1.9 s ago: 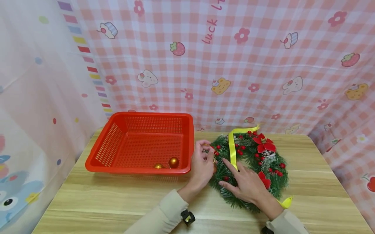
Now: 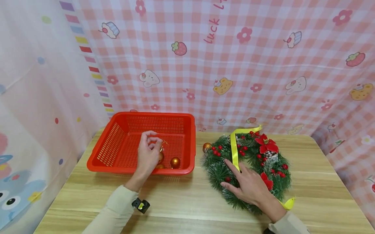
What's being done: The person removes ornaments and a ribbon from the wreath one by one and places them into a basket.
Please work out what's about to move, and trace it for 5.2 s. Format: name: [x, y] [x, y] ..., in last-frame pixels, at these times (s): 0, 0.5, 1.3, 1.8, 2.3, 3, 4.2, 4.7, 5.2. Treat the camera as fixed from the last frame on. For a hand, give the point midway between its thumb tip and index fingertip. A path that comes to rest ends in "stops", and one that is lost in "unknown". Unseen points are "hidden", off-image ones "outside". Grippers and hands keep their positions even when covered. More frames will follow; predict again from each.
shiny gold ball ornament: [161, 157] [169, 165] stops
glittery gold ball ornament: [207, 148] [207, 148] [207, 148] [205, 152] [204, 156] [204, 156] [206, 173] [205, 173] [207, 179]
left hand: [160, 136] [162, 137] [186, 143] [197, 151] stops
right hand: [221, 169] [221, 169] [220, 170] [222, 173] [227, 176] [220, 164] [228, 178] [228, 168] [230, 173]

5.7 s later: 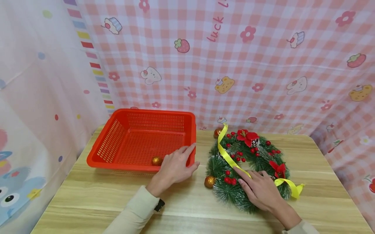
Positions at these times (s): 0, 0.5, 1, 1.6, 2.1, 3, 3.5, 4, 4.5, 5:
left hand: [196, 151] [217, 165] [219, 170] [217, 169] [217, 169] [220, 163] [223, 160] [225, 159] stops

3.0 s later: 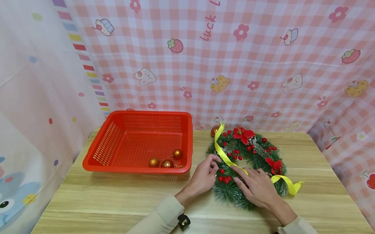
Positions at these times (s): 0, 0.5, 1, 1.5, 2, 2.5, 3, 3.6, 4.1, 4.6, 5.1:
left hand: [217, 162] [220, 160] [222, 159] [222, 158] [223, 158] [223, 156] [220, 152] [202, 145] [184, 142] [175, 142] [177, 142]

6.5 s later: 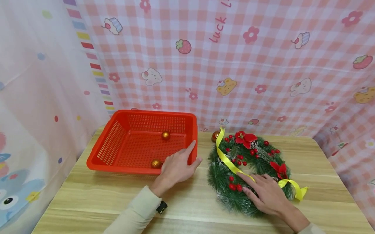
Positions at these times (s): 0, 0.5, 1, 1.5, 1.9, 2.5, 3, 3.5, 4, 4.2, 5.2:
shiny gold ball ornament: [216, 136] [213, 138] [213, 138] [213, 138] [210, 141] [199, 153] [199, 154] [199, 154] [198, 157] [199, 165] [201, 173]
yellow satin ribbon: [239, 172] [246, 173] [237, 170] [232, 170] [234, 175] [238, 183] [247, 184] stops
right hand: [237, 178] [239, 169] [229, 156] [223, 163] [222, 170] [228, 181] [256, 167] [259, 164] [257, 164] [258, 161] [264, 159]

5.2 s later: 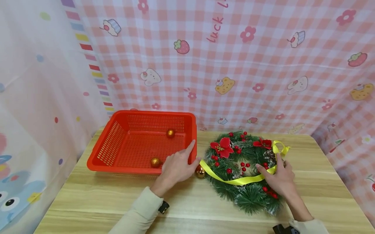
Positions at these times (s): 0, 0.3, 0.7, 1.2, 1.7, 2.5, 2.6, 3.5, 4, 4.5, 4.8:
shiny gold ball ornament: [200, 172] [200, 172] [201, 174] [207, 181] hidden hidden hidden hidden hidden hidden hidden
left hand: [197, 147] [197, 147] [196, 147] [212, 155] [218, 159] [215, 164] [215, 164] [217, 161] stops
right hand: [263, 157] [261, 159] [261, 157] [260, 152] [261, 149] unknown

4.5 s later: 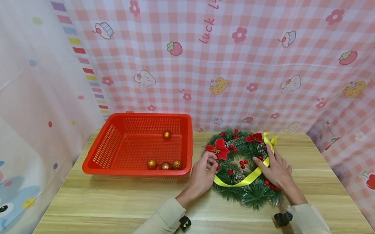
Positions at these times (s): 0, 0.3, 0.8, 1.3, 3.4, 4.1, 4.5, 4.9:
shiny gold ball ornament: hidden hidden hidden [213, 174] [170, 153] [173, 154] [179, 153] [179, 153]
left hand: [216, 160] [216, 160] [217, 159] [216, 152] [171, 137] [172, 139] [177, 138] [188, 144]

